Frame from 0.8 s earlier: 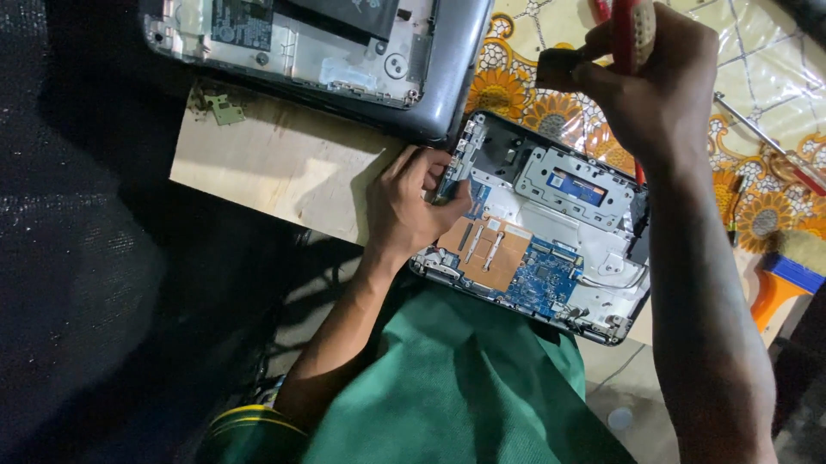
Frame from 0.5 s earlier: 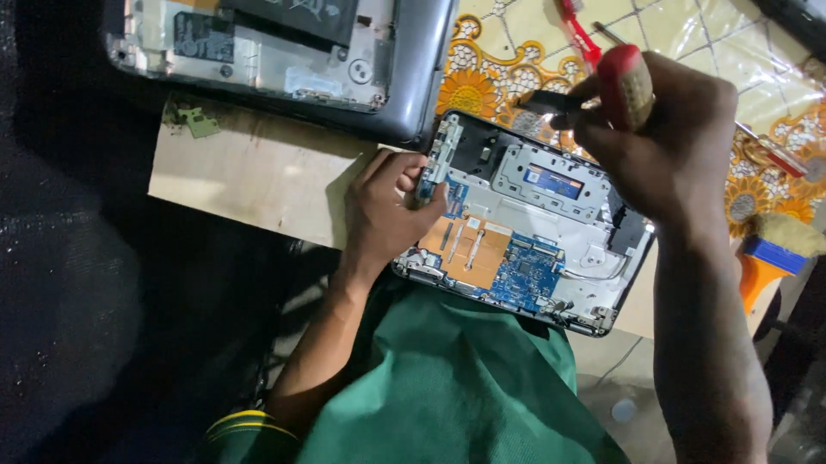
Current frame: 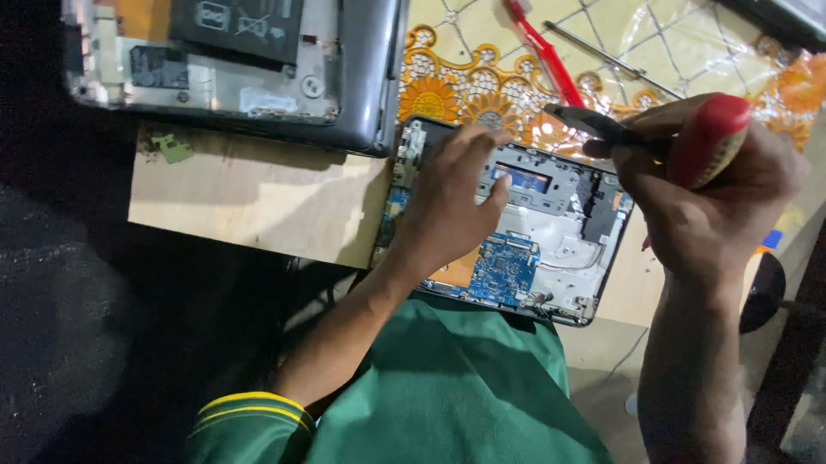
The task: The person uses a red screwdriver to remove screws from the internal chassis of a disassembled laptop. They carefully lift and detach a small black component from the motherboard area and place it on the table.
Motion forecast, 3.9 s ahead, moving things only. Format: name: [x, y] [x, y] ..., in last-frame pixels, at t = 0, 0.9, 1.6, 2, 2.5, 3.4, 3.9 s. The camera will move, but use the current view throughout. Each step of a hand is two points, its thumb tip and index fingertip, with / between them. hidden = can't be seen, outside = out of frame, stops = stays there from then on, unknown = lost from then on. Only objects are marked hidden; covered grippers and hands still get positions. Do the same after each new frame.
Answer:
red screwdriver: [703, 147] outside outside outside [776, 74] [631, 114] [644, 116]
black laptop speaker module: [596, 125] [748, 204] [731, 217] [752, 139] [703, 22] [600, 93] [604, 104]
black laptop speaker module with wire: [599, 206] [604, 198] [632, 217] [598, 131] outside outside outside
left hand: [505, 181]/[507, 139] [620, 215]/[583, 227] [628, 218]/[618, 220] [590, 135]/[582, 134] outside [552, 90]/[559, 83] [451, 201]/[457, 180]
right hand: [622, 150]/[638, 130] [786, 240]/[820, 253] [770, 254]/[814, 258] [784, 192]/outside [748, 58]/[753, 52] [634, 110]/[636, 108] [642, 114]/[653, 123]

